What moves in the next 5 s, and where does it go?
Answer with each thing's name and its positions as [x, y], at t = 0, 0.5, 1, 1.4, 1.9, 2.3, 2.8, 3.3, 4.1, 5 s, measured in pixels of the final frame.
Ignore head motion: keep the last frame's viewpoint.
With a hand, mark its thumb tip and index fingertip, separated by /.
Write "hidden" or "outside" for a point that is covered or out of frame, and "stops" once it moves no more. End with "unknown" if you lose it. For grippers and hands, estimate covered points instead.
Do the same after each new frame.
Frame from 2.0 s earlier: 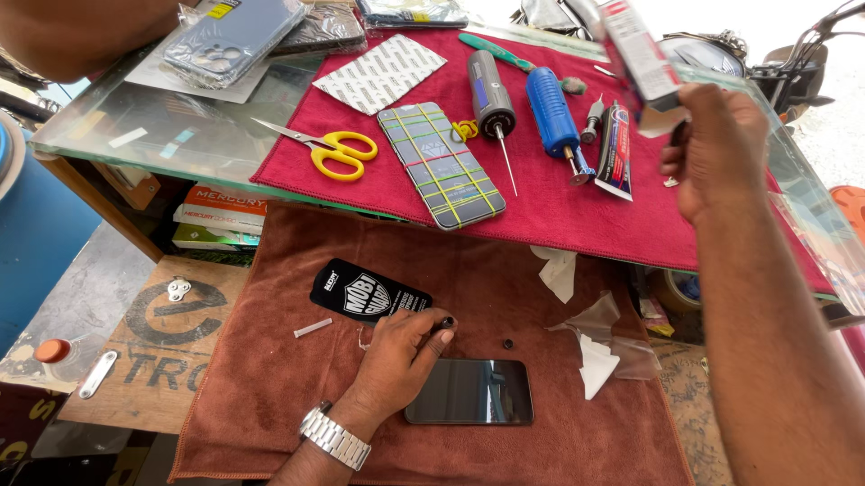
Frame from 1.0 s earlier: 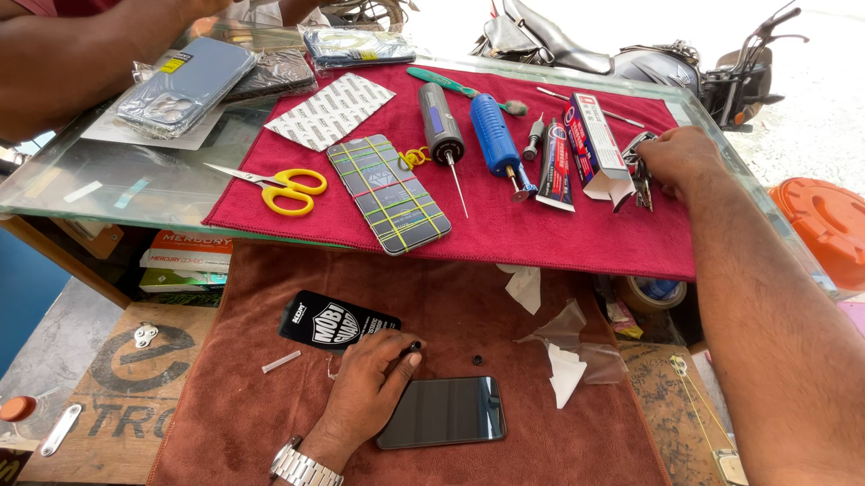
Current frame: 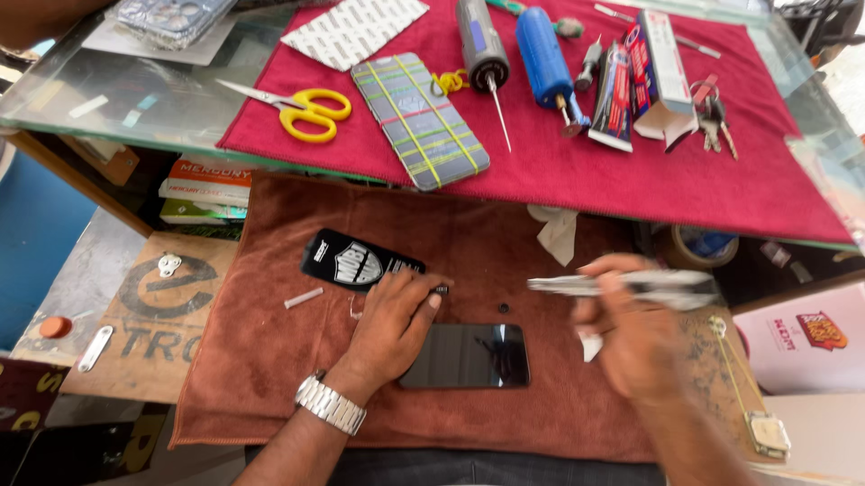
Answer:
silver utility knife: [624, 286] [540, 307] [535, 307] [525, 309] stops
left hand: [436, 299]/[446, 281] [444, 302]/[444, 291] [451, 301]/[450, 289] [452, 299]/[454, 291] [450, 301]/[450, 292] [450, 302]/[452, 292] [449, 303]/[452, 293] [449, 300]/[451, 292] [452, 297]/[440, 300] [455, 302]/[436, 306]
right hand: [609, 276]/[592, 270] [535, 298]/[518, 294] [520, 304]/[511, 294] [523, 302]/[505, 294] [520, 304]/[505, 297] [515, 313]/[506, 297] [512, 312]/[502, 294] [511, 310]/[499, 294] [512, 311]/[501, 294] [517, 307]/[504, 301]

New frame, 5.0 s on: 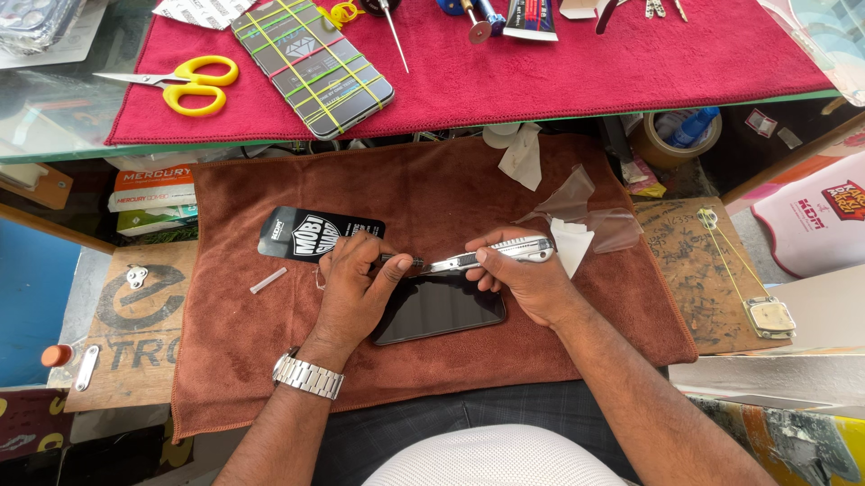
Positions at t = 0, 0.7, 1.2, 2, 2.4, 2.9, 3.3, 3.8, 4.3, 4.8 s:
silver utility knife: [489, 255] [486, 254] [488, 252] [489, 252] [489, 252] [496, 247] [538, 245] [555, 247] [565, 253] [573, 255]
small black vial: [406, 262] [407, 265] [410, 262] [411, 261] [411, 261] [402, 245] [377, 209] [423, 217] [419, 220] [416, 223]
left hand: [412, 260]/[399, 268] [415, 259]/[396, 282] [414, 255]/[398, 277] [413, 254]/[400, 274] [413, 255]/[397, 274] [396, 243]/[397, 251] [379, 224]/[383, 210] [411, 220]/[428, 211] [427, 270]/[441, 229] [474, 333]/[436, 274]
right hand: [482, 251]/[471, 249] [480, 253]/[468, 246] [482, 251]/[468, 246] [484, 250]/[470, 245] [484, 250]/[470, 245] [497, 241]/[481, 238] [541, 238]/[529, 233] [563, 240]/[548, 234] [559, 249]/[557, 240] [565, 250]/[549, 238]

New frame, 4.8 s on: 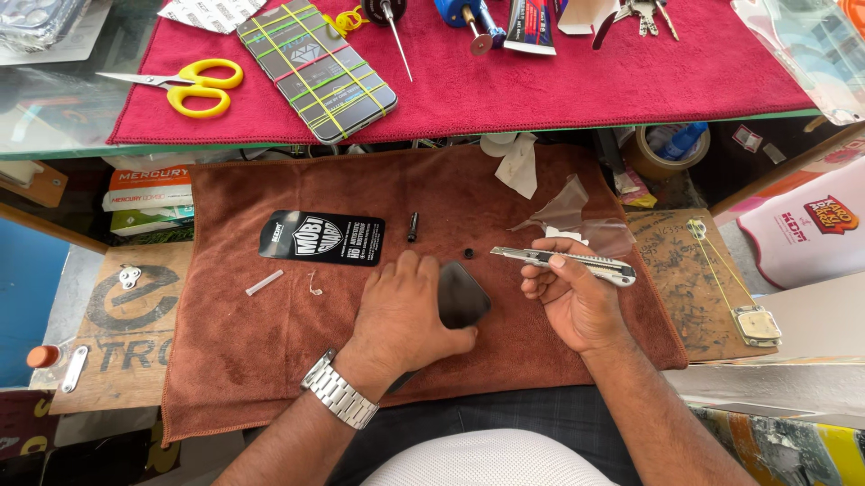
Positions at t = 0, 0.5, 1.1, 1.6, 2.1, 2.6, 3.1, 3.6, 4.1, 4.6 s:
silver utility knife: [564, 262] [543, 259] [531, 262] [528, 263] [527, 263] [528, 265] [526, 264] [531, 265] [523, 254] [512, 243]
black smartphone: [435, 321] [421, 314] [419, 318] [419, 320] [417, 321] [418, 322] [418, 321] [415, 312] [442, 299] [443, 302]
left hand: [466, 338]/[428, 279] [451, 283]/[429, 264] [451, 292]/[424, 271] [449, 295]/[425, 269] [449, 295]/[425, 270] [449, 295]/[423, 270] [449, 294]/[422, 274] [439, 278]/[415, 264] [428, 261]/[403, 240] [431, 263]/[417, 235]
right hand: [555, 257]/[540, 245] [516, 261]/[519, 240] [503, 263]/[506, 245] [500, 263]/[502, 245] [499, 264]/[501, 248] [500, 266]/[502, 248] [498, 266]/[500, 248] [506, 266]/[508, 248] [501, 248]/[501, 231] [487, 241]/[487, 221]

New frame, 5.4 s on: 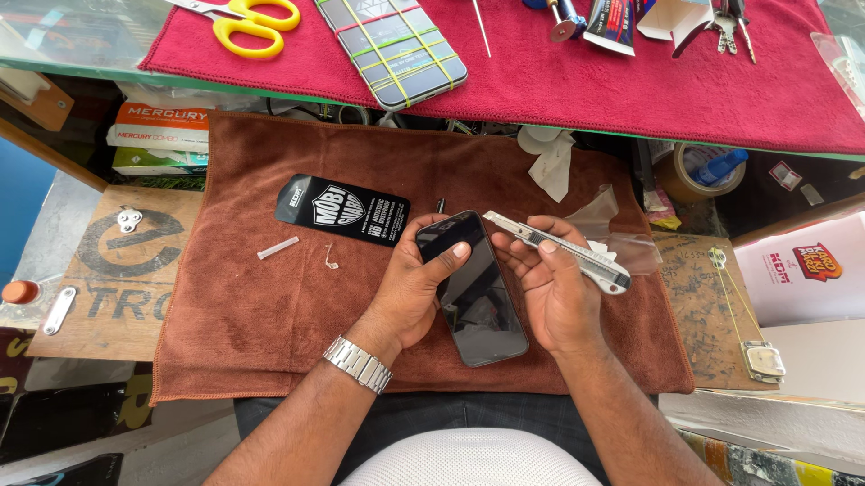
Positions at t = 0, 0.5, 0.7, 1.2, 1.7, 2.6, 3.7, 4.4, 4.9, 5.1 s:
silver utility knife: [557, 250] [549, 250] [549, 249] [584, 249] [593, 257] [594, 260] [584, 254] [575, 261] [563, 259] [562, 260]
black smartphone: [472, 289] [472, 289] [471, 289] [470, 319] [469, 319] [467, 319] [467, 319] [470, 302] stops
left hand: [465, 245]/[452, 220] [465, 246]/[450, 220] [465, 247]/[450, 220] [497, 286]/[486, 262] [497, 287]/[490, 259] [494, 285]/[488, 256] [487, 281]/[477, 255] [474, 262]/[460, 234] stops
right hand: [545, 243]/[532, 221] [533, 244]/[523, 220] [532, 242]/[522, 220] [558, 245]/[558, 230] [565, 255]/[565, 239] [571, 258]/[570, 241] [556, 250]/[559, 234] [546, 249]/[548, 235] [535, 248]/[534, 233] [533, 247]/[532, 232]

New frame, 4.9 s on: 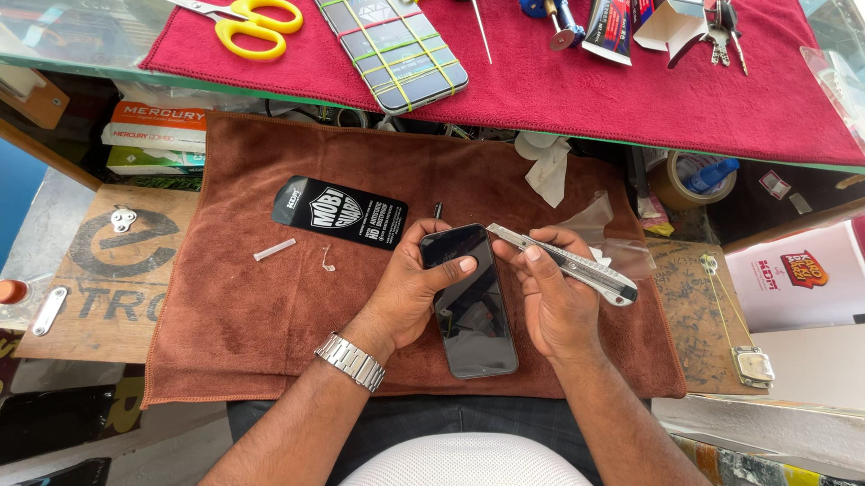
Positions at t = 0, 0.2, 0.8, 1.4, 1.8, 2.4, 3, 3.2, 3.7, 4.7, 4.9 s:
silver utility knife: [562, 261] [562, 261] [562, 264] [565, 281] [568, 294] [581, 324] [595, 352] [599, 358] [607, 372] [598, 326] [597, 324]
black smartphone: [469, 301] [467, 300] [468, 298] [468, 296] [468, 291] [467, 285] [468, 281] [467, 280] [466, 279] stops
left hand: [471, 259]/[454, 234] [471, 259]/[454, 233] [470, 258]/[453, 230] [467, 254]/[451, 226] [463, 248]/[445, 223] [459, 243]/[440, 220] [456, 240]/[437, 222] [457, 238]/[436, 221] [455, 236]/[437, 221] [453, 237]/[424, 218] [453, 236]/[423, 218]
right hand: [534, 249]/[533, 234] [533, 248]/[532, 233] [532, 251]/[532, 237] [534, 269]/[532, 254] [536, 283]/[534, 267] [545, 312]/[544, 296] [550, 331]/[551, 316] [554, 337]/[553, 324] [563, 350]/[562, 336] [576, 312]/[570, 299] [576, 309]/[570, 295]

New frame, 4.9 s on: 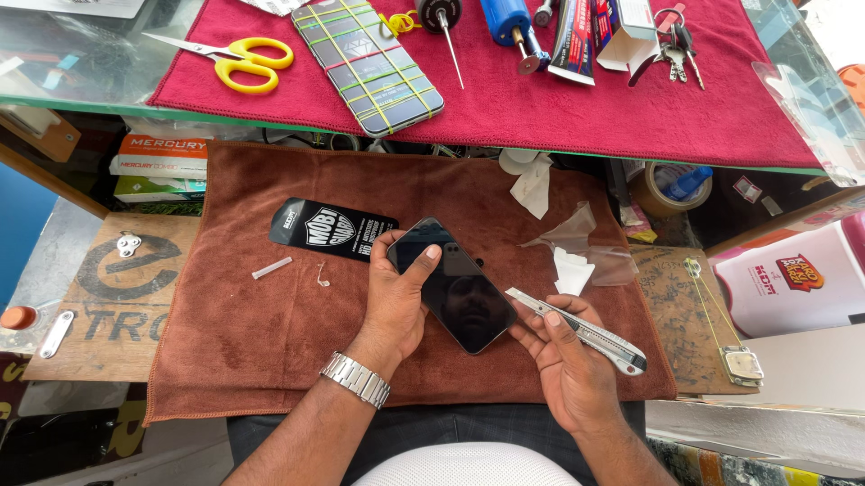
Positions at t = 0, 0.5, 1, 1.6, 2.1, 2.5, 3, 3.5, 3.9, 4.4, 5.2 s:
silver utility knife: [577, 329] [575, 324] [563, 310] [559, 311] [567, 328] [570, 336] [571, 350] [588, 320] [573, 293] [565, 287] [522, 258]
small black vial: [424, 223] [424, 223] [424, 223] [424, 223] [424, 223] [424, 223] [424, 223] [424, 223] [422, 212] [420, 197] [447, 242]
black smartphone: [451, 285] [452, 286] [453, 287] [452, 287] [450, 286] [449, 285] [449, 284] [453, 291] [472, 324] stops
left hand: [436, 250]/[409, 234] [435, 252]/[412, 235] [438, 251]/[413, 233] [437, 251]/[413, 234] [434, 251]/[409, 234] [434, 250]/[409, 233] [434, 250]/[409, 232] [446, 254]/[417, 231] [458, 254]/[429, 244] [431, 201]/[430, 186] [445, 243]/[447, 223]
right hand: [557, 316]/[551, 302] [551, 313]/[546, 299] [536, 304]/[531, 287] [530, 305]/[526, 289] [533, 320]/[530, 302] [532, 326]/[528, 310] [530, 336]/[529, 319] [562, 307]/[559, 292] [566, 277]/[549, 267] [554, 274]/[538, 264] [496, 251]/[489, 248]

